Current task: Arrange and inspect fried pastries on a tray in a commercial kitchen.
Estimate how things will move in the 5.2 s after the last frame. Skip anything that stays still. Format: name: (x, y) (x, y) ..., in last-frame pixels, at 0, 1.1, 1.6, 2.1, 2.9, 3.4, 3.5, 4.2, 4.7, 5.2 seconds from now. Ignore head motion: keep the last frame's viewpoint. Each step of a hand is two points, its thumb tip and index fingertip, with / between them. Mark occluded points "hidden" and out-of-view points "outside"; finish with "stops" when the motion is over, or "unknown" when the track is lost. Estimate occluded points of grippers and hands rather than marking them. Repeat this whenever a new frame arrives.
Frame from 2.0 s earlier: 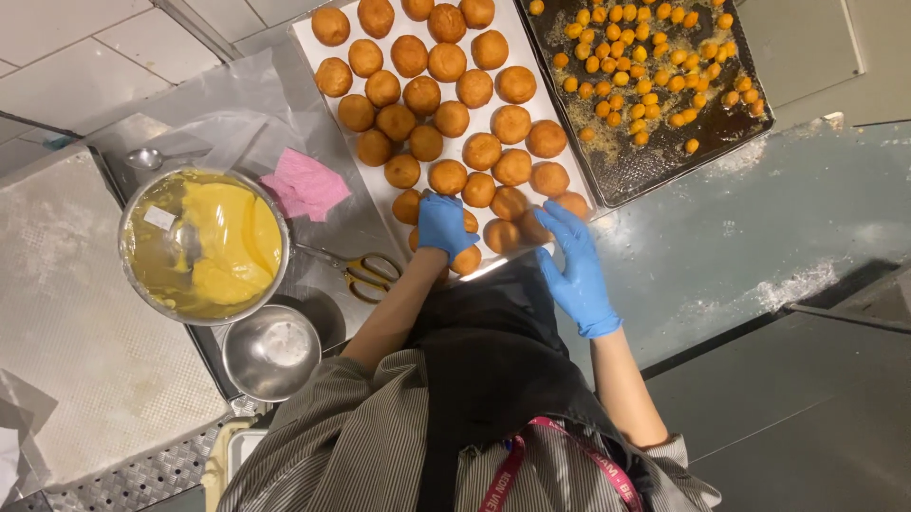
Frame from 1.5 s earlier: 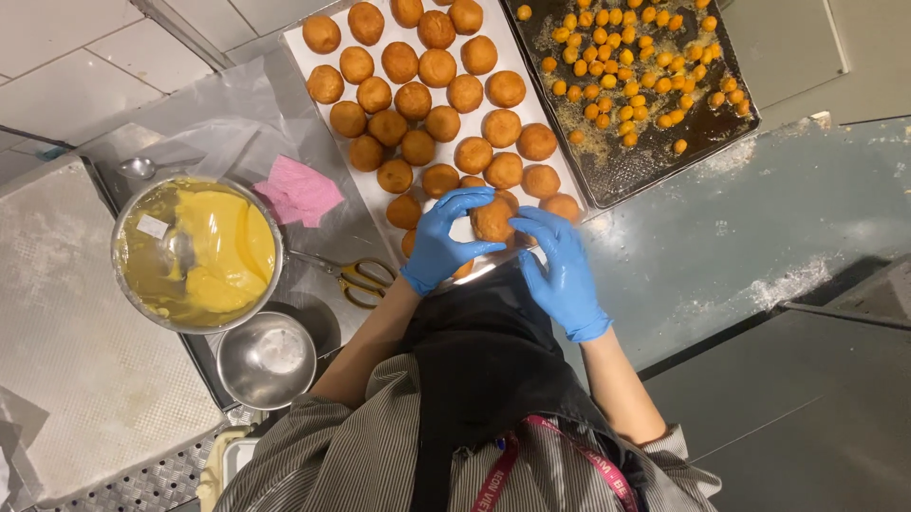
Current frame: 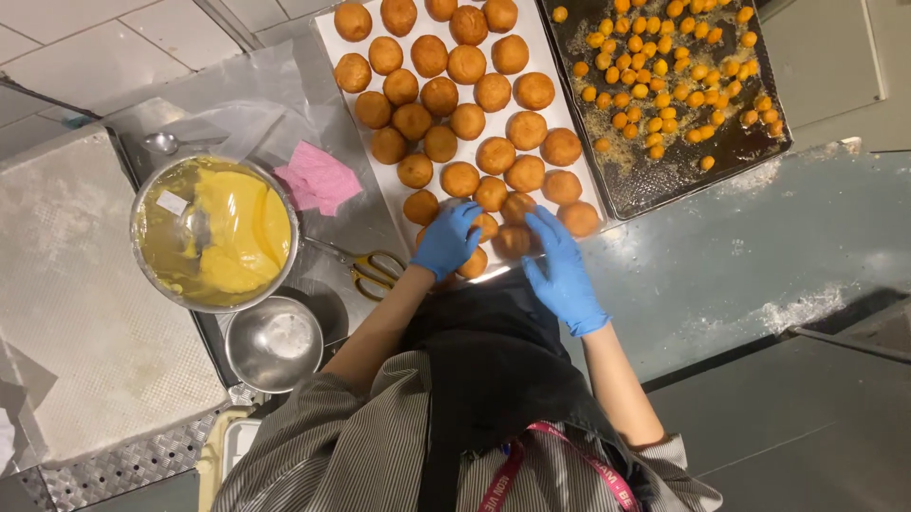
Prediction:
round golden fried pastry: hidden (494, 238) (492, 229) (492, 248) (434, 242) stops
round golden fried pastry: (414, 171) (414, 171) (414, 171) (414, 171) (415, 165) (488, 202) (492, 205) (505, 222) (426, 185) (421, 183)
left hand: (485, 235)/(480, 206) (488, 255)/(496, 223) (509, 253)/(501, 204) (504, 262)/(503, 228) (431, 178)/(411, 151) (498, 220)/(486, 178) (505, 222)/(488, 178) (517, 231)/(516, 197) (436, 198)/(424, 169) (439, 135)/(441, 126)
right hand: (525, 260)/(528, 215) (518, 255)/(518, 228) (508, 254)/(510, 228) (508, 271)/(504, 252) (525, 263)/(521, 221) (528, 249)/(519, 206) (532, 245)/(520, 203) (517, 263)/(507, 232) (500, 268)/(495, 214) (539, 254)/(542, 206)

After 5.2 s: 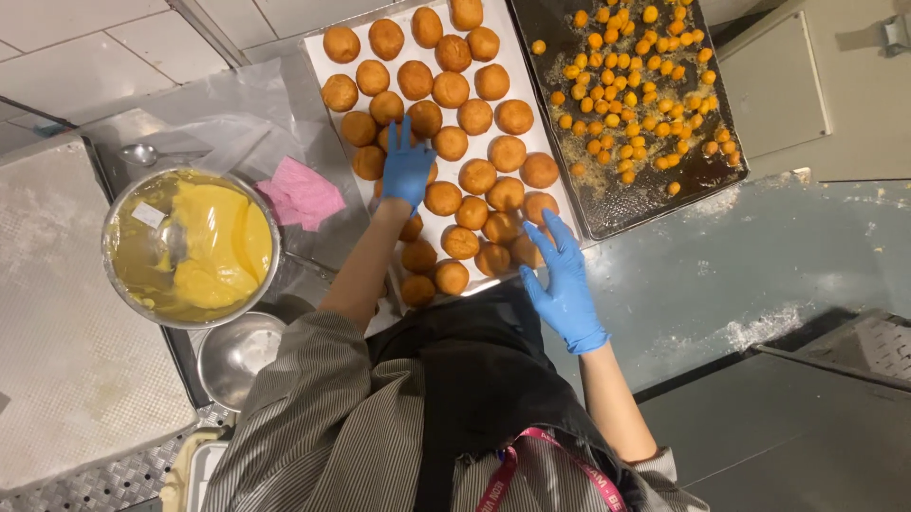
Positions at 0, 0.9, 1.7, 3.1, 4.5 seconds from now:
round golden fried pastry: (424, 169) (551, 247) (433, 174) stops
round golden fried pastry: (450, 142) (450, 142) (450, 142) (574, 245) (481, 147)
round golden fried pastry: (474, 117) (474, 117) (474, 117) (474, 117) (635, 221)
left hand: (427, 160)/(429, 151) (521, 251)/(532, 226) (431, 179)/(439, 159) (563, 256)/(583, 230) (614, 246)/(629, 200)
right hand: (524, 272)/(527, 226) (555, 271)/(553, 238) (532, 284)/(547, 232) (575, 285)/(581, 245) (635, 288)/(660, 255)

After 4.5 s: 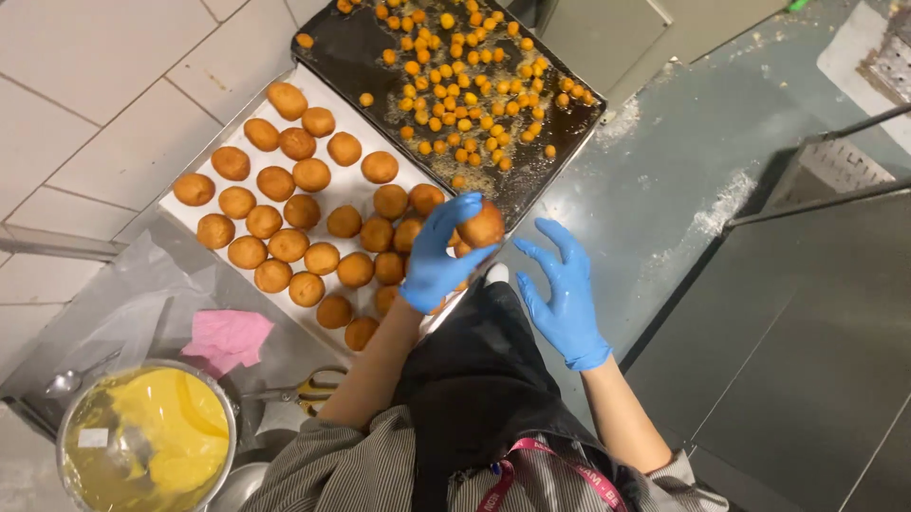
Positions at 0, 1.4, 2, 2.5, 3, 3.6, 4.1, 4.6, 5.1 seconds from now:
round golden fried pastry: (481, 225) hidden (349, 186) stops
round golden fried pastry: (380, 166) (380, 166) (387, 150) (485, 238) (505, 242) (600, 251) (453, 160) (380, 165) (380, 165)
round golden fried pastry: (344, 148) (344, 148) (344, 148) (344, 148) (344, 148) (344, 148) (344, 148) (344, 148) (414, 175)
left hand: (491, 247)/(476, 205) (370, 176)/(355, 171) (394, 162)/(381, 141) (503, 260)/(487, 218) (522, 271)/(503, 221) (597, 267)/(621, 236) (463, 171)/(453, 139) (395, 162)/(378, 135) (434, 185)/(406, 150)
right hand: (520, 277)/(520, 240) (526, 296)/(528, 251) (561, 292)/(570, 246) (531, 285)/(498, 251) (552, 285)/(529, 250) (613, 295)/(615, 256) (546, 250)/(556, 197) (509, 222)/(501, 174) (502, 225)/(489, 180)

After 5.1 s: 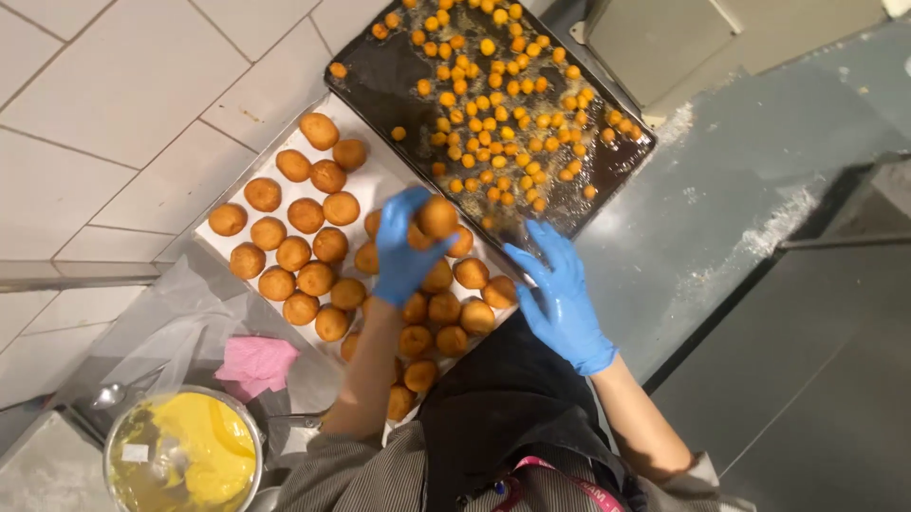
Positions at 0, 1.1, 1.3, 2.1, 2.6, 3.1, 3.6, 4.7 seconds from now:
round golden fried pastry: (437, 218) (374, 169) stops
round golden fried pastry: (342, 208) (342, 208) (327, 197) (436, 261) (458, 292) (376, 215) (335, 200) (335, 200)
darker brown fried pastry: (330, 245) (330, 245) (330, 245) (330, 245) (330, 245) (330, 245) (314, 240) (397, 305)
left hand: (455, 235)/(428, 200) (381, 180)/(362, 152) (381, 170)/(364, 168) (449, 286)/(423, 241) (462, 306)/(458, 271) (382, 225)/(364, 197) (318, 248)/(312, 229) (411, 308)/(399, 283)
right hand: (522, 288)/(510, 244) (469, 308)/(454, 261) (478, 300)/(462, 254) (475, 316)/(452, 281) (476, 326)/(455, 300) (454, 321)/(431, 268) (467, 305)/(453, 263) (462, 294)/(434, 257)

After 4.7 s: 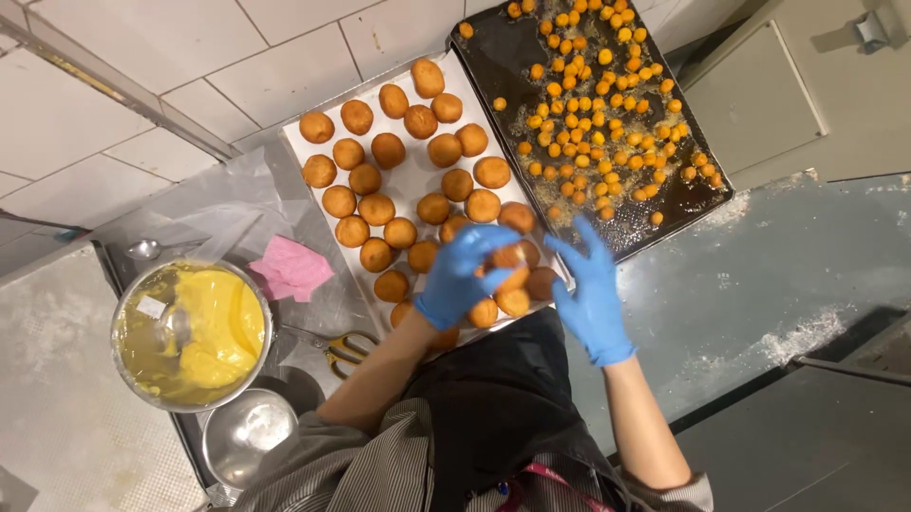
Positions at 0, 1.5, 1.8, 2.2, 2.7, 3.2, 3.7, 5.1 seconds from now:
darker brown fried pastry: (508, 259) (434, 259) (353, 330) outside outside hidden hidden hidden
round golden fried pastry: (376, 209) (376, 209) (376, 209) (376, 209) (376, 209) (371, 196) (426, 209) (398, 170)
left hand: (512, 268)/(512, 240) (464, 291)/(427, 240) (382, 336)/(344, 306) outside (243, 394)/(224, 402) (367, 195)/(357, 189) (437, 237)/(413, 196) (380, 201)/(353, 189)
right hand: (560, 274)/(551, 230) (460, 277)/(471, 251) (399, 311)/(372, 278) (381, 336)/(353, 315) (422, 302)/(410, 296) (494, 281)/(485, 262) (494, 270)/(487, 246) (498, 286)/(495, 239)

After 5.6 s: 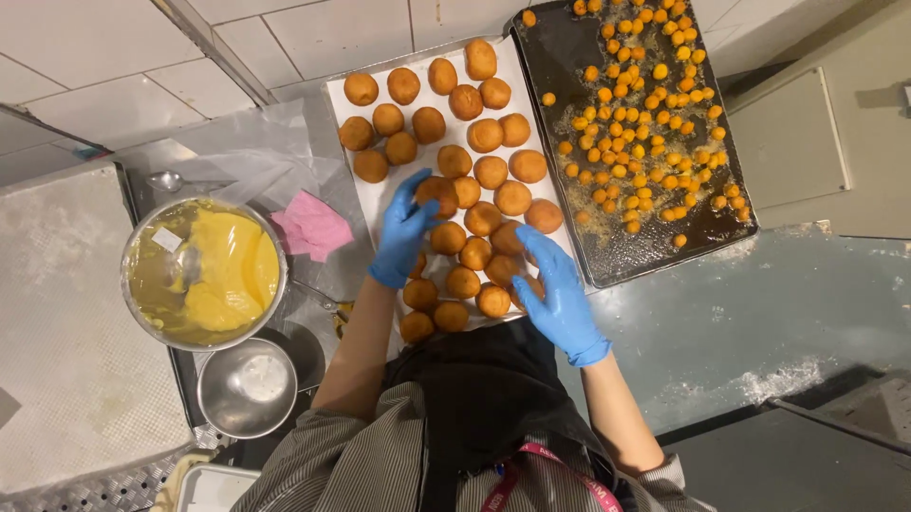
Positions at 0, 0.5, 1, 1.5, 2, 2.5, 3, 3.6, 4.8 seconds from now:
round golden fried pastry: (436, 196) (491, 251) (502, 262) (399, 191) stops
round golden fried pastry: (372, 165) (372, 165) (372, 165) (372, 165) (402, 157) (504, 240) (504, 238) (365, 170) (365, 170)
round golden fried pastry: (400, 148) (400, 148) (400, 148) (400, 148) (400, 148) (400, 148) (400, 148) (402, 150) (512, 244)
left hand: (434, 206)/(426, 174) (498, 261)/(492, 230) (504, 259)/(511, 242) (403, 193)/(398, 178) (409, 169)/(391, 136) (510, 261)/(497, 228) (494, 247)/(506, 220) (397, 165)/(405, 136) (505, 256)/(520, 237)
right hand: (516, 282)/(525, 233) (522, 286)/(508, 250) (511, 284)/(508, 262) (511, 286)/(519, 232) (523, 282)/(525, 235) (530, 284)/(519, 250) (517, 291)/(509, 241) (529, 286)/(533, 238) (507, 279)/(503, 247)

